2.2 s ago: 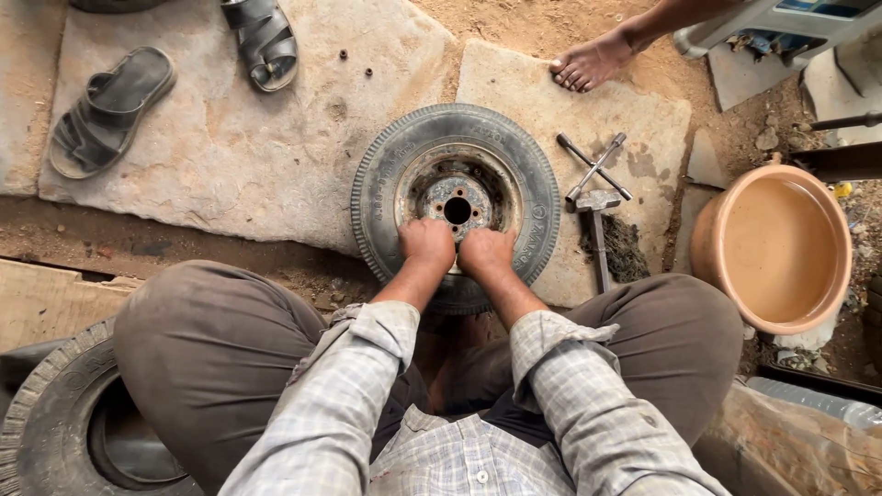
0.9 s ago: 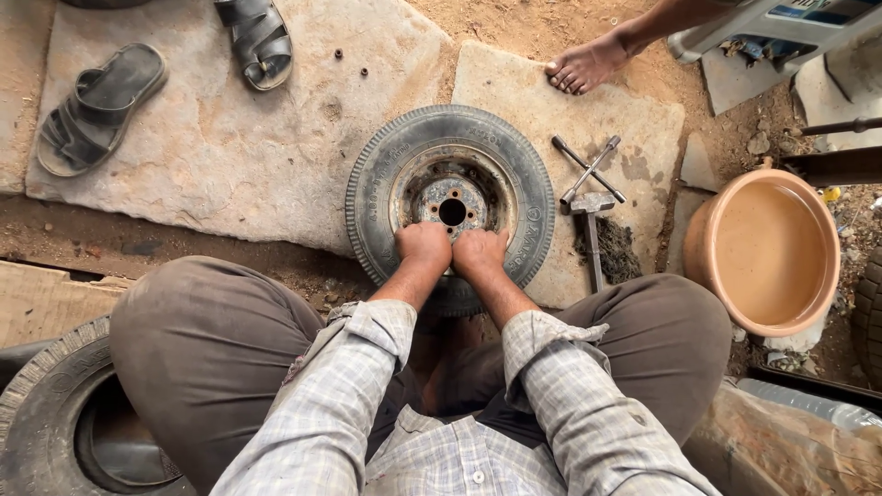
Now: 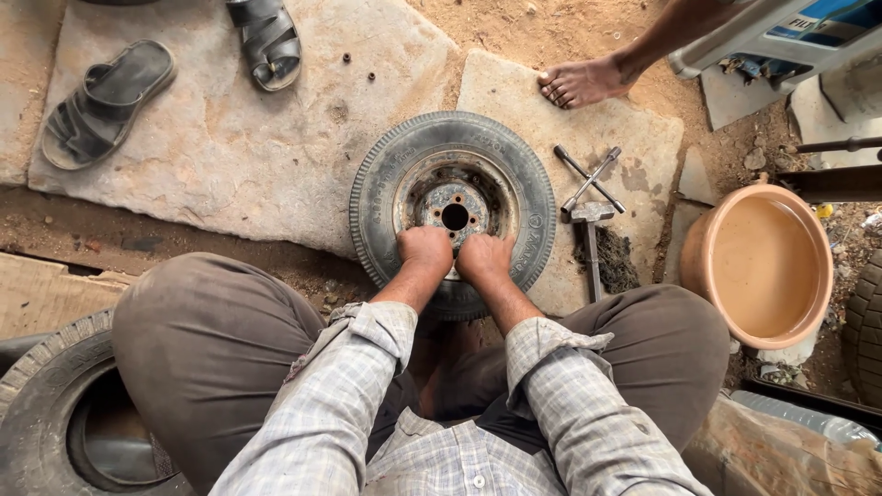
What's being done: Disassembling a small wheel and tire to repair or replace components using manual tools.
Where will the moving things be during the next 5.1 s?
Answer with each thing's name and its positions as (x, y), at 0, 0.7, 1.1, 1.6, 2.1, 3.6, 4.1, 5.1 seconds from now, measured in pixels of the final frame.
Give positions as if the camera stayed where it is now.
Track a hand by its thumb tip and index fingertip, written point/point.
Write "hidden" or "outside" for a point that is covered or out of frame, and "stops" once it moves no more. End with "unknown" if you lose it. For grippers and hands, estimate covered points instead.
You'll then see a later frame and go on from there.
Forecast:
left hand: (436, 249)/(433, 251) (437, 248)/(433, 251) (437, 248)/(433, 248) (435, 211)/(426, 221) (426, 164)/(414, 179) (403, 155)/(382, 157) (412, 141)/(414, 163) (338, 72)/(338, 75)
right hand: (470, 256)/(472, 259) (484, 206)/(479, 189) (482, 202)/(476, 178) (464, 215)/(465, 203) (486, 185)/(479, 180) (482, 190)/(466, 182) (452, 174)/(455, 165) (534, 155)/(557, 150)

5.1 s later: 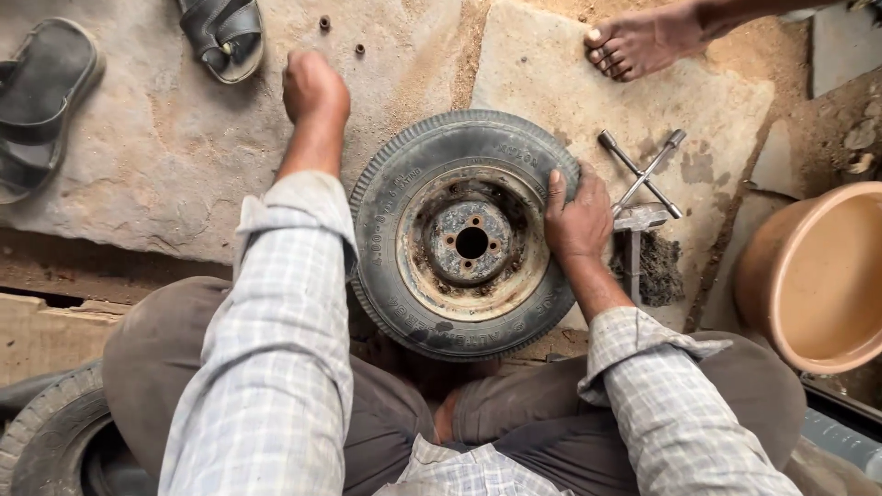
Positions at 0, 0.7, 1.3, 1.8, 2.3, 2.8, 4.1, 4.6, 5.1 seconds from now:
small tire on metal rim: (469, 236) (477, 235) (466, 235) (492, 157) (472, 177) (467, 184) (469, 201) (485, 138) (423, 194)
left hand: (319, 68)/(320, 70) (447, 183)/(386, 127) (357, 175)/(351, 187) (198, 145)/(254, 102) (376, 196)/(346, 173) (379, 220)/(360, 208) (349, 123)/(368, 136) (208, 87)/(270, 70) (357, 209)/(290, 189)
right hand: (555, 174)/(585, 162) (569, 170)/(584, 157) (589, 230)/(558, 235) (733, 222)/(675, 180) (553, 231)/(589, 215) (543, 238)/(587, 217) (593, 190)/(567, 191) (743, 185)/(667, 135) (495, 232)/(534, 198)

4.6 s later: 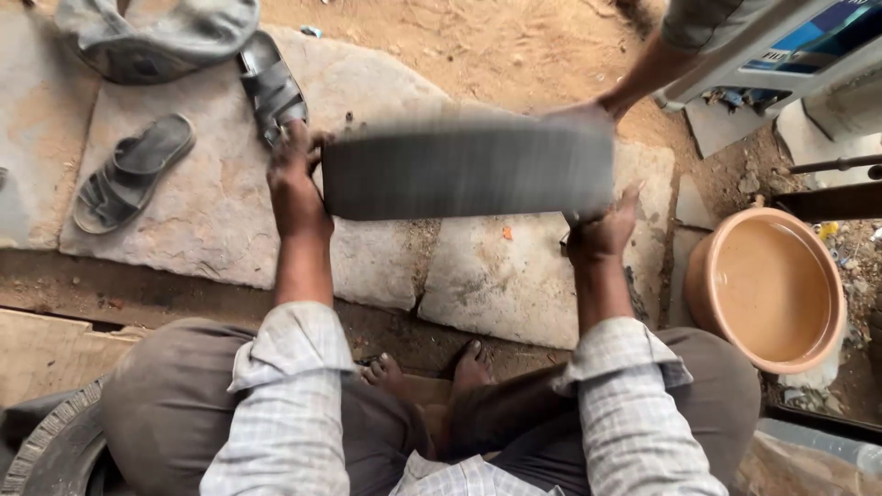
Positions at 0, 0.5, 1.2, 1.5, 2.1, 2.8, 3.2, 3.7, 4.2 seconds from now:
small tire on metal rim: (466, 168) (421, 236) (445, 244) (451, 240) (457, 224) stops
left hand: (289, 125)/(319, 126) (367, 249)/(312, 236) (425, 295)/(350, 299) (425, 289)/(350, 290) (426, 426)/(391, 402) (438, 287)/(436, 276) (422, 209)/(373, 167) (413, 238)/(348, 216) (410, 186)/(368, 179)
right hand: (649, 185)/(595, 164) (483, 262)/(511, 234) (497, 248)/(529, 208) (507, 278)/(527, 260) (457, 397)/(482, 388) (468, 346)/(498, 340) (507, 250)/(532, 266) (500, 226)/(550, 190) (500, 228)/(555, 191)

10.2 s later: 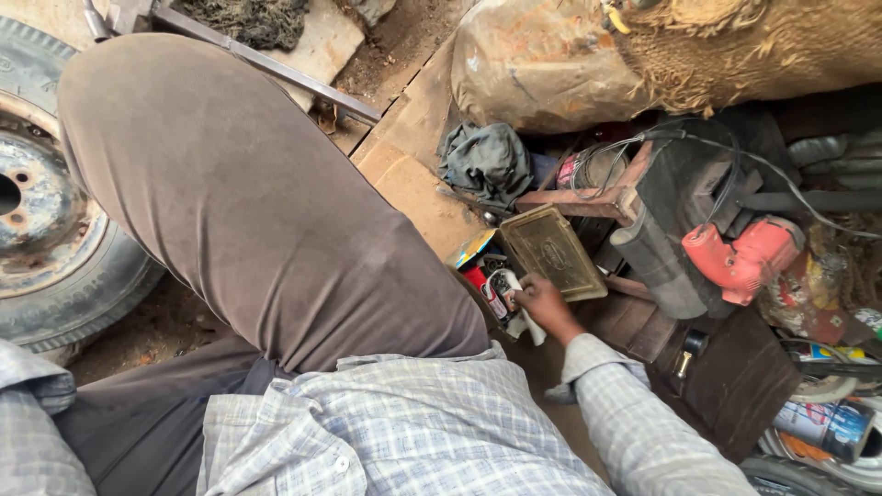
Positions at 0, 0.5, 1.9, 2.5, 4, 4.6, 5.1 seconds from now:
small tire on metal rim: hidden outside (26, 223) (5, 231) outside outside (26, 245)
small steel spanner: (511, 284) (531, 265) (23, 287) (21, 287) outside outside (12, 291)
right hand: (513, 292)/(521, 289) (536, 270)/(535, 267) (26, 289)/(60, 279) (20, 292)/(51, 277) (33, 306)/(10, 263) (41, 299)/(20, 263) (31, 296)/(61, 278)

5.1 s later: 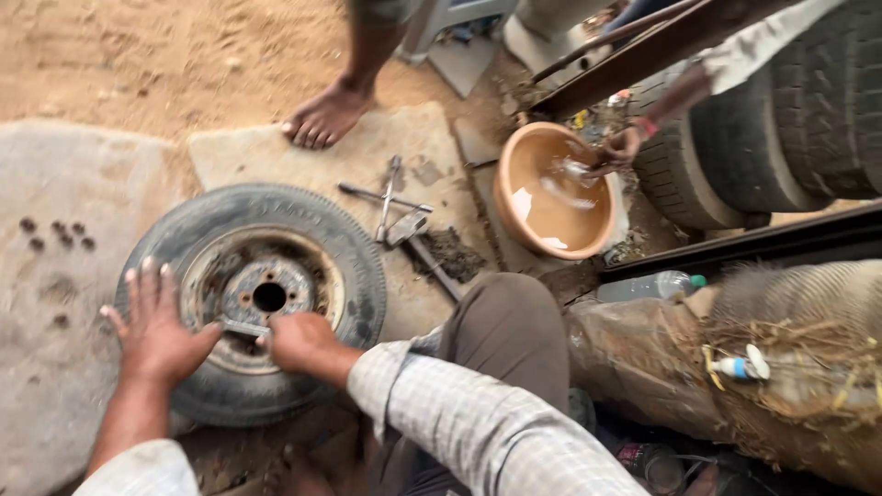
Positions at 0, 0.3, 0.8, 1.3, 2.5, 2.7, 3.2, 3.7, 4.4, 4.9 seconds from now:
small tire on metal rim: (256, 299) (266, 291) (290, 280) (292, 281) (292, 282) (293, 283) (293, 282) (290, 289) (281, 286) (282, 283)
small steel spanner: (245, 329) (246, 338) (269, 303) (267, 308) (265, 320) stops
left hand: (222, 329)/(159, 264) (203, 297)/(116, 298) (210, 297)/(121, 296) (212, 299)/(125, 298) (213, 297)/(127, 297) (214, 297)/(128, 297) (214, 297)/(128, 297) (223, 306)/(143, 274) (270, 332)/(192, 266) (270, 327)/(187, 272)
right hand: (258, 338)/(274, 333) (279, 345)/(281, 339) (285, 297)/(287, 300) (289, 304)/(288, 306) (281, 329)/(285, 335) (280, 329)/(286, 335) (283, 327)/(290, 329) (282, 331)/(292, 335) (392, 233)/(394, 233) (433, 264)/(443, 249)

